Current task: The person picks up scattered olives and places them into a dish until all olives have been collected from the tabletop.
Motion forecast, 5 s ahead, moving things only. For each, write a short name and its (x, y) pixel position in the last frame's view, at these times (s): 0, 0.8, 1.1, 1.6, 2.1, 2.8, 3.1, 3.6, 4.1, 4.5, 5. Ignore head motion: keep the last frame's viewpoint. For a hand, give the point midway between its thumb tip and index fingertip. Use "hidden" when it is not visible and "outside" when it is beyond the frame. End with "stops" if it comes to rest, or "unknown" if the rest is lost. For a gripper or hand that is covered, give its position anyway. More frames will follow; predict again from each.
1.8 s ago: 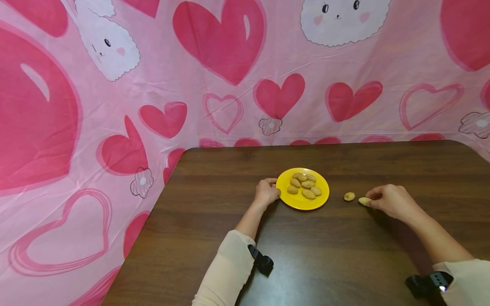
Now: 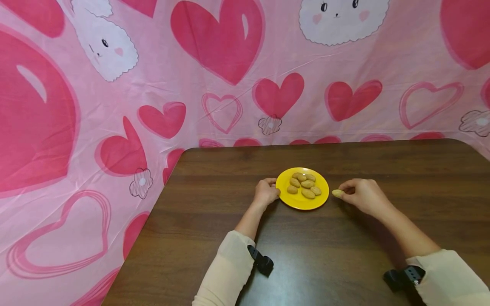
pale yellow-green olive: (338, 194) (320, 191) (313, 191) (303, 193) (298, 198) stops
right hand: (342, 194) (323, 191) (315, 192) (304, 194) (297, 199) (297, 199) (299, 198) (310, 196) (327, 191) (336, 191) (348, 192)

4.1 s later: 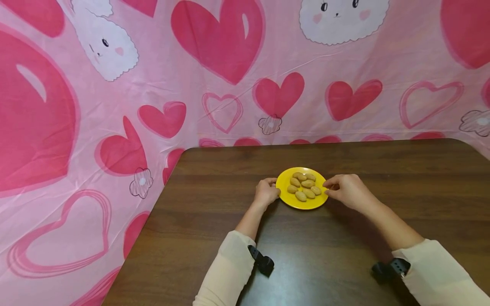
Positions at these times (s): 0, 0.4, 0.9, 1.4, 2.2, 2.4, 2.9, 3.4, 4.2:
yellow-green olive with a dark spot: (348, 195) (348, 195) (348, 195) (347, 195) (347, 194) (346, 194) (345, 194) (343, 192) (335, 188)
right hand: (327, 191) (336, 191) (349, 191) (351, 194) (351, 195) (351, 196) (350, 197) (348, 194) (340, 190)

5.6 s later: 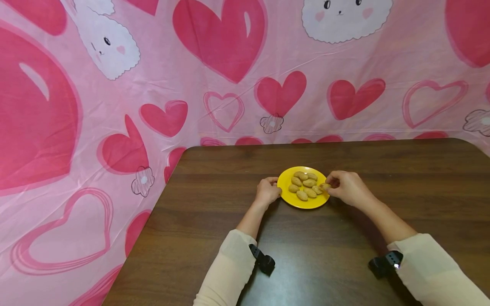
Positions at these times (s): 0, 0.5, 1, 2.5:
yellow-green olive with a dark spot: (325, 187) (321, 186) (317, 186) (304, 185)
right hand: (329, 189) (325, 188) (319, 187) (306, 187)

